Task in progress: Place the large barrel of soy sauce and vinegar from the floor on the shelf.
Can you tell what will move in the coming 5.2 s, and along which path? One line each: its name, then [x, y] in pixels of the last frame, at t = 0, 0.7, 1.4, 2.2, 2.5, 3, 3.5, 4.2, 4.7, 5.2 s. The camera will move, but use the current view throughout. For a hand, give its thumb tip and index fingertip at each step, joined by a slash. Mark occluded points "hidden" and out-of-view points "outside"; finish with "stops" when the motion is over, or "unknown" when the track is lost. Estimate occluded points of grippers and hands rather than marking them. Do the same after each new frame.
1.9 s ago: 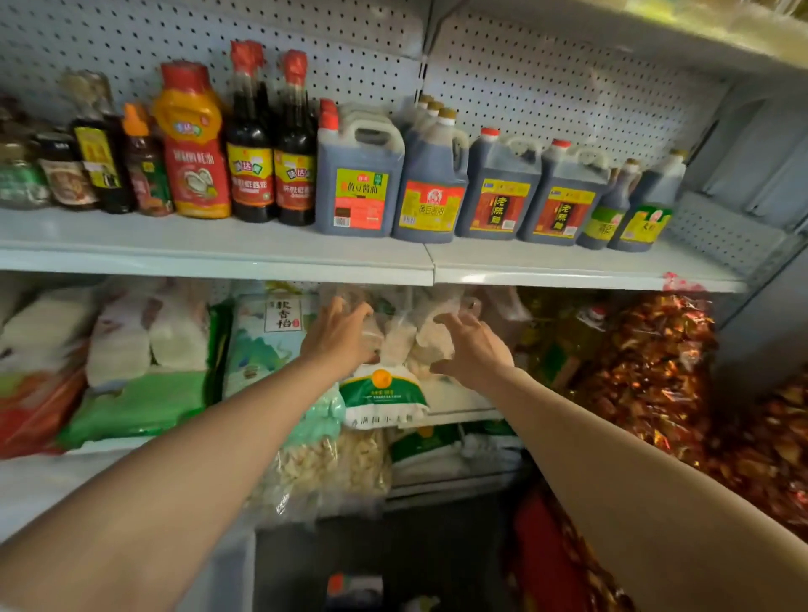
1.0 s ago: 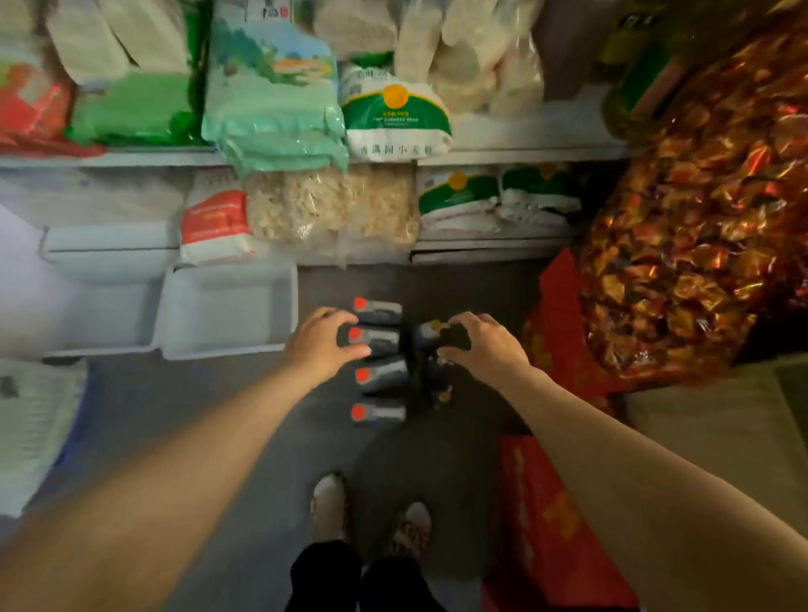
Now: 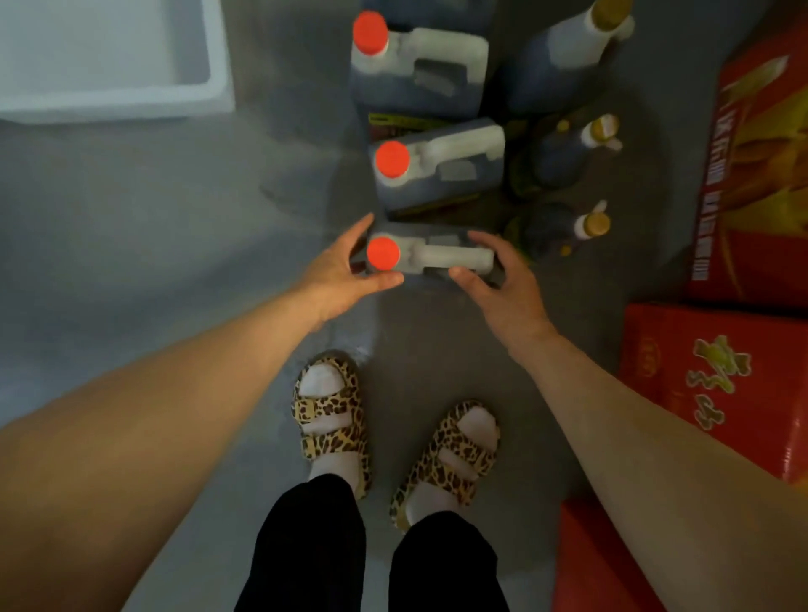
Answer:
red-capped vinegar jug: [429, 256] [430, 254] [458, 353] hidden hidden hidden hidden hidden hidden hidden
left hand: [408, 283]/[371, 220] [406, 288]/[385, 226] [483, 328]/[404, 263] unknown
right hand: [452, 271]/[467, 238] [450, 273]/[465, 255] [532, 284]/[558, 254] unknown

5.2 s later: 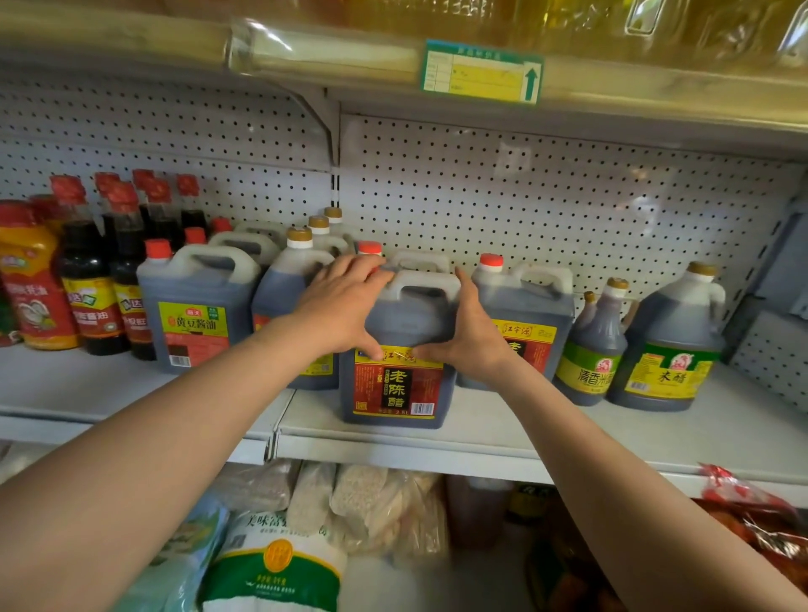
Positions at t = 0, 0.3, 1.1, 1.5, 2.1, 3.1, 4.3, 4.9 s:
red-capped vinegar jug: [399, 353] [401, 354] [398, 337] [401, 332] [433, 280] stops
left hand: [383, 358]/[389, 266] [381, 353]/[384, 274] [377, 337]/[381, 264] [380, 339]/[373, 245] [264, 495]/[261, 420] outside outside outside
right hand: [414, 354]/[454, 275] [416, 347]/[448, 281] [408, 328]/[443, 269] [412, 334]/[452, 288] [330, 503]/[379, 431] outside outside outside

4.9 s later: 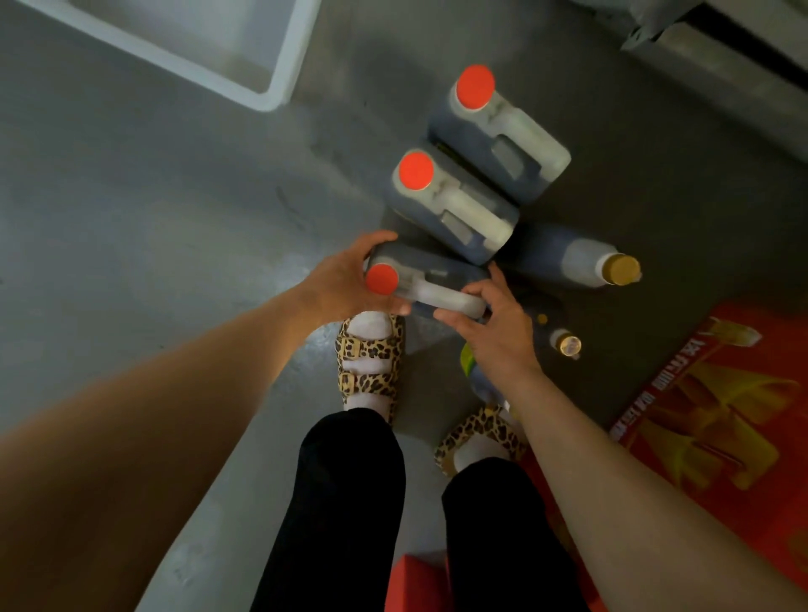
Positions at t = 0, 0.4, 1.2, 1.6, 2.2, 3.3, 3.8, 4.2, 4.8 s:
right hand: [436, 313]/[455, 301] [446, 306]/[478, 306] unknown

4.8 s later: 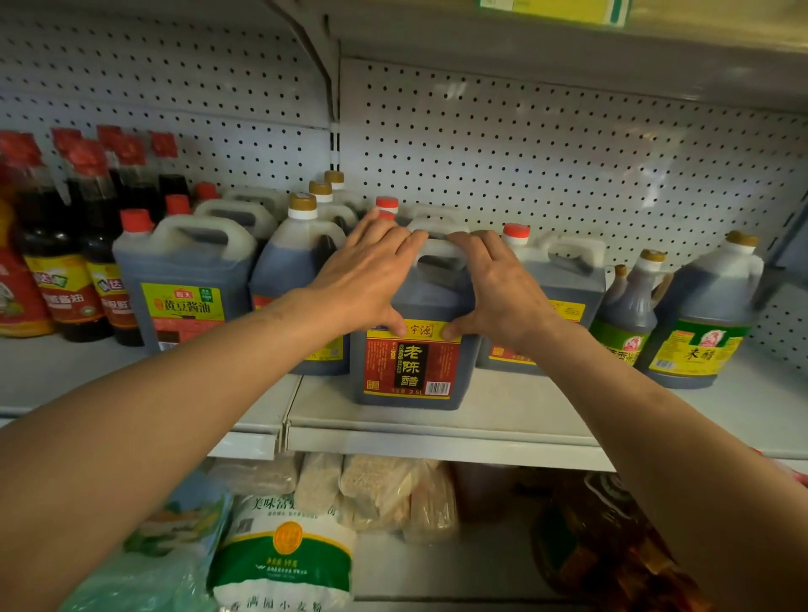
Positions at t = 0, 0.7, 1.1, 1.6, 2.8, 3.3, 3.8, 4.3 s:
red-capped vinegar jug: [417, 328] [415, 307] [414, 305] [411, 317] stops
left hand: [410, 337]/[419, 234] [408, 312]/[416, 220] [410, 314]/[412, 209] [354, 400]/[355, 326] outside outside outside outside
right hand: [444, 340]/[451, 235] [440, 315]/[448, 224] [441, 315]/[456, 217] [404, 420]/[439, 324] outside outside outside outside

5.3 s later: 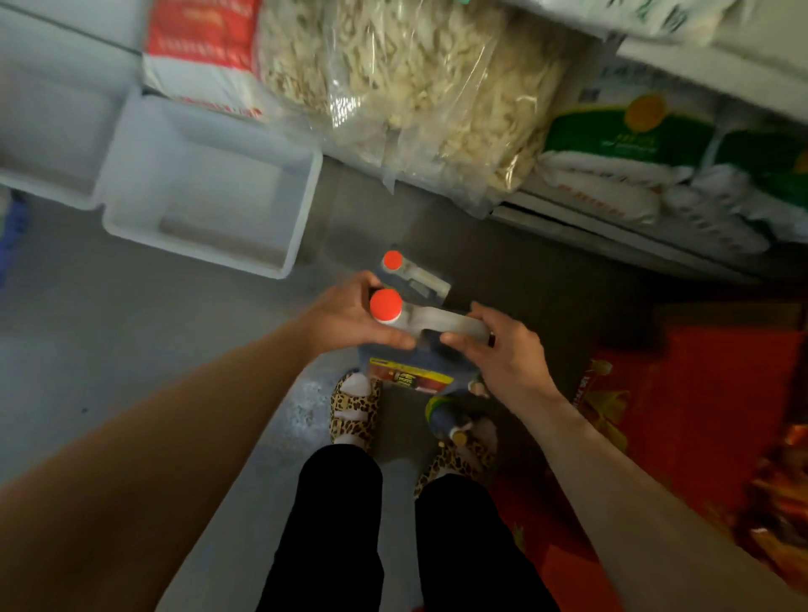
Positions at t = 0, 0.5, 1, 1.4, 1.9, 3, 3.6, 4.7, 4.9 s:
red-capped vinegar jug: [423, 351] outside hidden hidden hidden hidden hidden hidden hidden

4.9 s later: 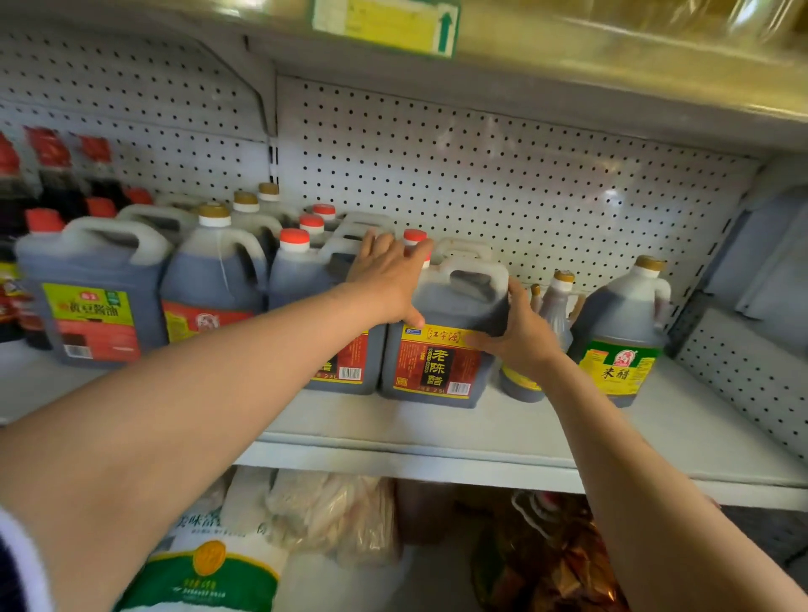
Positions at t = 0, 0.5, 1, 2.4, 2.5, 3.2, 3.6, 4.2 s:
left hand: [426, 329]/[426, 240] [252, 451]/[256, 355] outside/[6, 587] outside outside outside outside outside
right hand: [467, 338]/[504, 283] [342, 451]/[393, 389] outside/[131, 581] outside outside outside outside outside

